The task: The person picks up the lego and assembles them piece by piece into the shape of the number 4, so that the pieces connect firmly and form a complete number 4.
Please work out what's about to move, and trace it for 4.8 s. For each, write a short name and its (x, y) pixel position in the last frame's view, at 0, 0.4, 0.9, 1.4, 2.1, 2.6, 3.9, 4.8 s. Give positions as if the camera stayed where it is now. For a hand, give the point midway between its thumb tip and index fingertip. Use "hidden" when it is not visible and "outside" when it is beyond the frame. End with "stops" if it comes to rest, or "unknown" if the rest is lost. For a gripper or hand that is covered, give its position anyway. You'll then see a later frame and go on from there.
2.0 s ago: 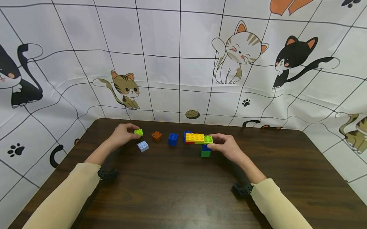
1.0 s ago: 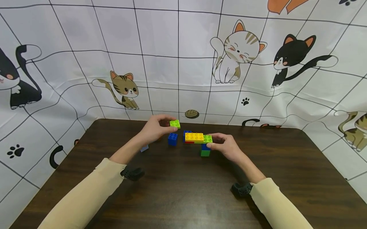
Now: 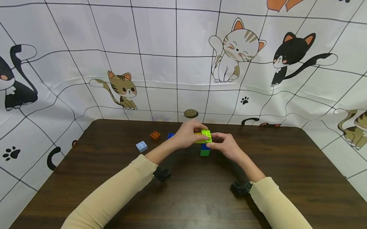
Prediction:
left hand: (206, 134) (207, 136) (205, 136) (205, 136) (205, 137) (192, 124) (172, 137) (170, 131)

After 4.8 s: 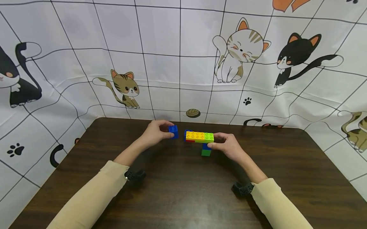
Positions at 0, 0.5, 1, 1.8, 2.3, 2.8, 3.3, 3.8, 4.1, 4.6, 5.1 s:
dark blue cube brick: (173, 132) (182, 126) (197, 127) (209, 130) stops
left hand: (172, 130) (179, 123) (193, 126) (205, 129) (207, 130) (207, 130) (209, 131) (208, 131) (198, 125) (181, 127) (185, 133)

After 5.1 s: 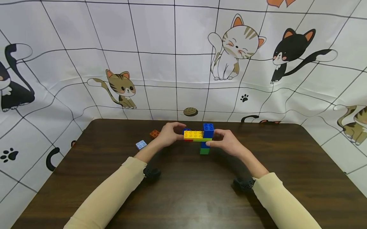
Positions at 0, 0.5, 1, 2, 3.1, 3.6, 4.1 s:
dark blue cube brick: (187, 130) (186, 130) (186, 130) (179, 133) (184, 130) stops

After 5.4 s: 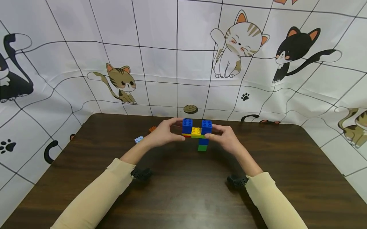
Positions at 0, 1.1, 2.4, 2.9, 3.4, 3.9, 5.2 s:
light blue square brick: (139, 139) (140, 142) (154, 133) (167, 124) (174, 114) (185, 111) (206, 120)
left hand: (183, 128) (139, 137) (152, 133) (165, 124) (173, 114) (183, 111) (205, 120)

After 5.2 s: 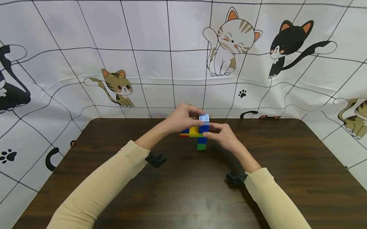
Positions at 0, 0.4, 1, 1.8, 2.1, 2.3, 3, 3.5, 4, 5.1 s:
orange-brown square brick: (154, 133) (154, 133) (154, 133) (154, 133) (154, 133) (154, 133) (155, 133) (154, 132) (154, 133) (170, 123)
left hand: (202, 119) (202, 119) (203, 121) (175, 106) (158, 111) (155, 116) (151, 128) (154, 129) (155, 132) (171, 123)

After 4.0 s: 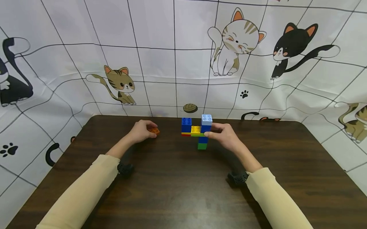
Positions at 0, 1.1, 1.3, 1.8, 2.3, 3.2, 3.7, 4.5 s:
orange-brown square brick: (155, 131) (172, 122) (174, 119) (183, 118) (185, 116) stops
left hand: (155, 130) (173, 122) (174, 119) (183, 117) (185, 116) (186, 116) stops

